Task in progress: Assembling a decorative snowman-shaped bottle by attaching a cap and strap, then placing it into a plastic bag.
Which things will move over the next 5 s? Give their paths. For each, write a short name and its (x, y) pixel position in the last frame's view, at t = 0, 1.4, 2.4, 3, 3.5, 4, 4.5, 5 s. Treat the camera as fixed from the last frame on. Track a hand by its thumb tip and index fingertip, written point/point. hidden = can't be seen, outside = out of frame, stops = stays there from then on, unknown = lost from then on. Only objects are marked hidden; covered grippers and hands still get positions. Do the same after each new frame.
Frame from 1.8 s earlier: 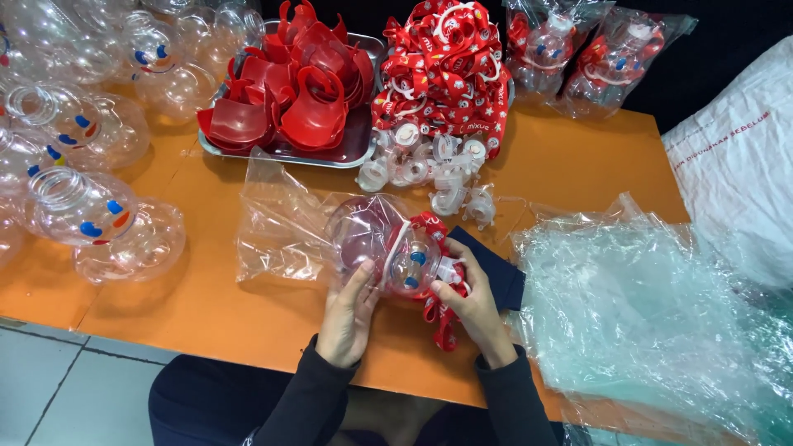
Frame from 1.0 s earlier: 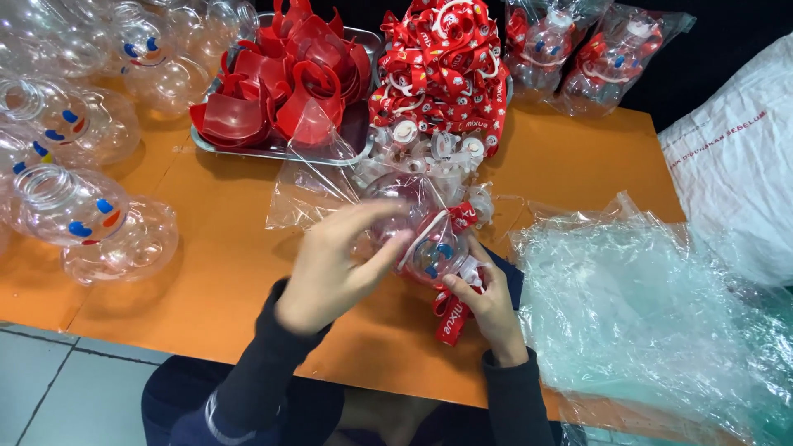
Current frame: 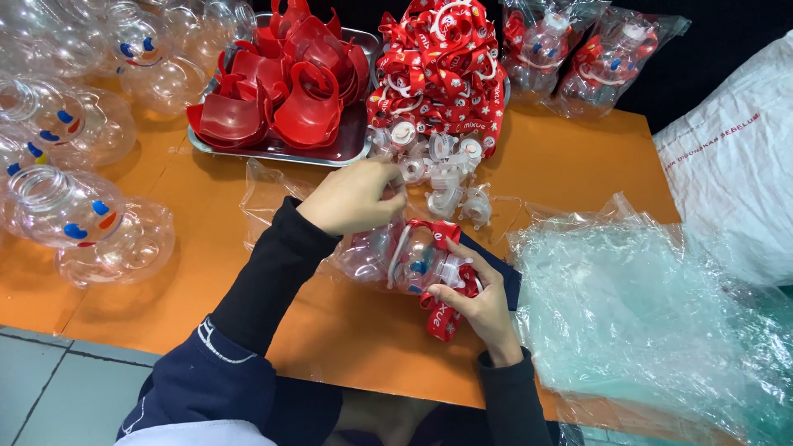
clear snowman bottle with cap and red strap: (399, 253) (397, 263) (409, 235) (395, 244) (389, 242) (388, 247) (402, 242) (401, 259)
clear plastic bag: (316, 225) (309, 225) (333, 188) (343, 207) (338, 212) (357, 228) (373, 222) (352, 233)
left hand: (405, 199)/(391, 199) (435, 217)/(442, 220) (351, 263)/(336, 244) (401, 251)/(393, 229) (346, 231)/(329, 203) (380, 244)/(359, 222) (392, 227)/(374, 191) (416, 226)/(409, 217)
right hand: (431, 291)/(449, 237) (433, 294)/(442, 243) (460, 266)/(456, 248) (432, 277)/(416, 264) (427, 277)/(418, 261) (421, 284)/(419, 262) (434, 277)/(435, 255) (428, 286)/(429, 257)

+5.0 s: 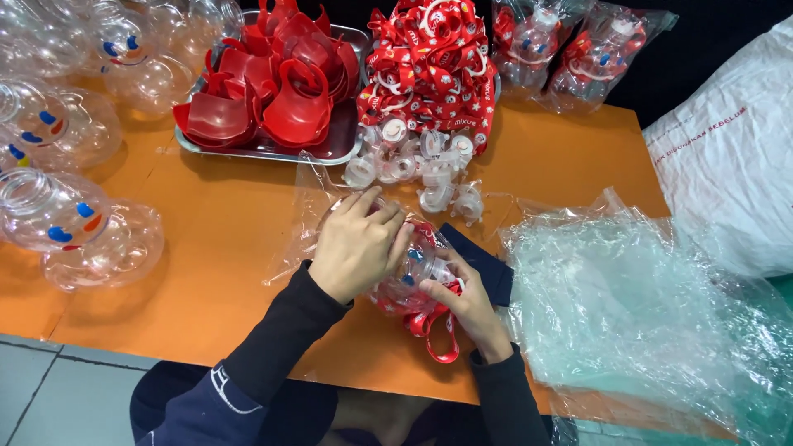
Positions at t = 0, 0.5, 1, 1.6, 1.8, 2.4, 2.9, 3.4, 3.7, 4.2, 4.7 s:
clear snowman bottle with cap and red strap: (394, 258) (394, 255) (388, 260) (388, 263) (410, 238) (400, 227) (398, 224) (403, 223) (408, 219) (414, 241) (416, 245)
clear plastic bag: (344, 233) (337, 231) (350, 252) (365, 259) (397, 225) (387, 215) (386, 213) (390, 212) (399, 212) (406, 229) (406, 232)
left hand: (409, 225)/(402, 216) (414, 234)/(426, 203) (275, 173)/(343, 204) (290, 170)/(371, 203) (279, 175)/(353, 177) (344, 223)/(366, 196) (381, 234)/(373, 206) (412, 233)/(404, 224) (344, 256)/(308, 248) (415, 211)/(416, 192) (435, 249)/(450, 195)
right hand: (421, 284)/(422, 255) (420, 278)/(421, 247) (442, 272)/(431, 256) (448, 272)/(427, 250) (459, 257)/(451, 243) (436, 261)/(433, 248) (436, 256)/(433, 237) (443, 258)/(438, 240) (443, 260)/(443, 237) (446, 265)/(446, 238) (444, 270)/(439, 239)

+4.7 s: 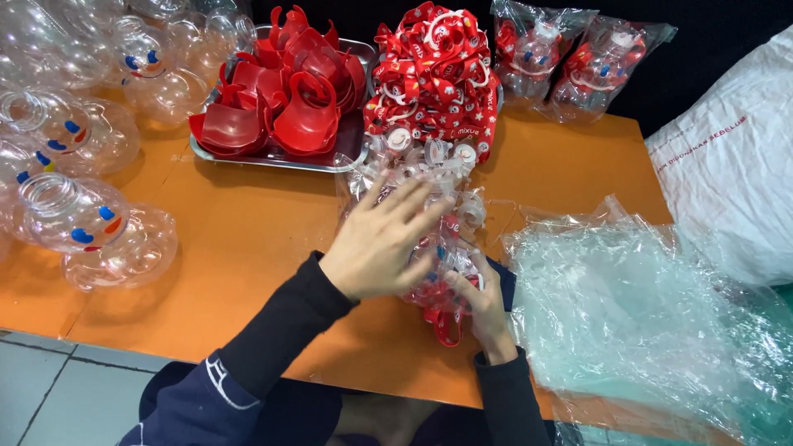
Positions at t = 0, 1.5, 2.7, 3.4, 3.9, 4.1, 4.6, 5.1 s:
clear snowman bottle with cap and red strap: (419, 248) (403, 231) (405, 240) (416, 241) stops
clear plastic bag: (409, 235) (406, 233) (407, 232) (419, 225) stops
left hand: (437, 252)/(451, 199) (405, 287)/(379, 180) (327, 208)/(386, 178) (420, 154)/(442, 154) (402, 146)/(426, 157) (402, 146)/(434, 150) (380, 142)/(413, 142) (384, 150)/(419, 143)
right hand: (446, 272)/(441, 242) (425, 198)/(421, 172) (433, 190)/(419, 180) (452, 203)/(440, 207) (410, 135)/(423, 212) (393, 144)/(401, 198) (432, 131)/(460, 225) (380, 138)/(413, 188)

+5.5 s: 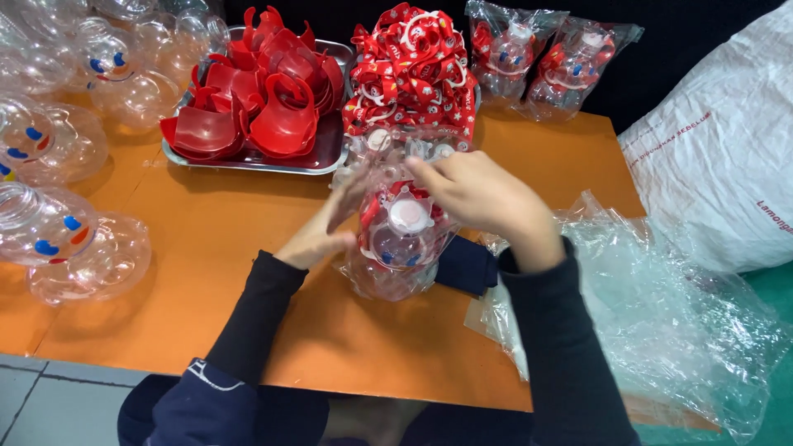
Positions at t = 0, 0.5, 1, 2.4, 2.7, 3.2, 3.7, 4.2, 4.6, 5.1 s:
clear snowman bottle with cap and red strap: (399, 244) (398, 238) (393, 233) (406, 225) (406, 227) (387, 230) (389, 238) (384, 240) (383, 241) (394, 244)
clear plastic bag: (401, 223) (397, 221) (395, 218) (418, 200) (418, 205) (386, 204) (393, 210) (393, 215) (390, 218) (400, 221)
left hand: (360, 254)/(367, 163) (407, 291)/(384, 195) (402, 275)/(373, 193) (402, 285)/(381, 202) (399, 288)/(378, 204) (357, 236)/(354, 180) (366, 237)/(354, 186) (389, 275)/(377, 203) (386, 277)/(373, 204) (387, 292)/(371, 197)
right hand: (410, 162)/(426, 195) (390, 237)/(381, 181) (390, 224)/(390, 170) (445, 152)/(445, 121) (537, 130)/(537, 110) (427, 196)/(428, 170) (465, 209)/(449, 165) (399, 248)/(419, 180) (480, 201)/(471, 157) (407, 180)/(411, 187)

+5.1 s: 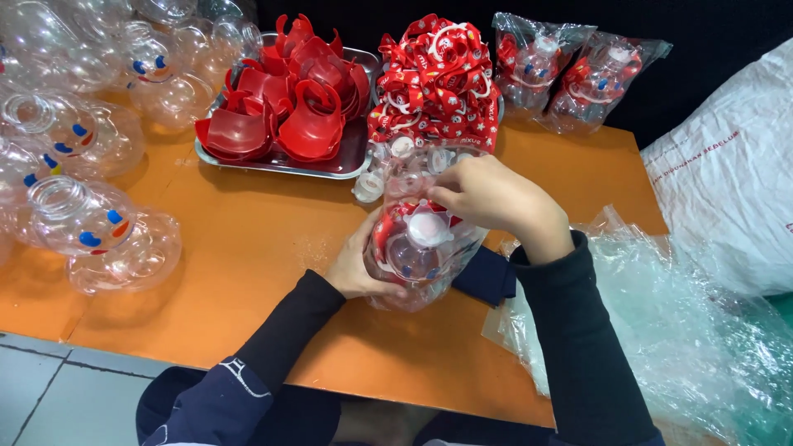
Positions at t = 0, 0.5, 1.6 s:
clear plastic bag: (421, 230) (419, 245) (418, 251)
left hand: (406, 299)/(393, 205) (413, 304)/(404, 219) (419, 300)/(420, 230)
right hand: (431, 190)/(434, 197) (365, 194)/(410, 215) (393, 172)/(399, 204)

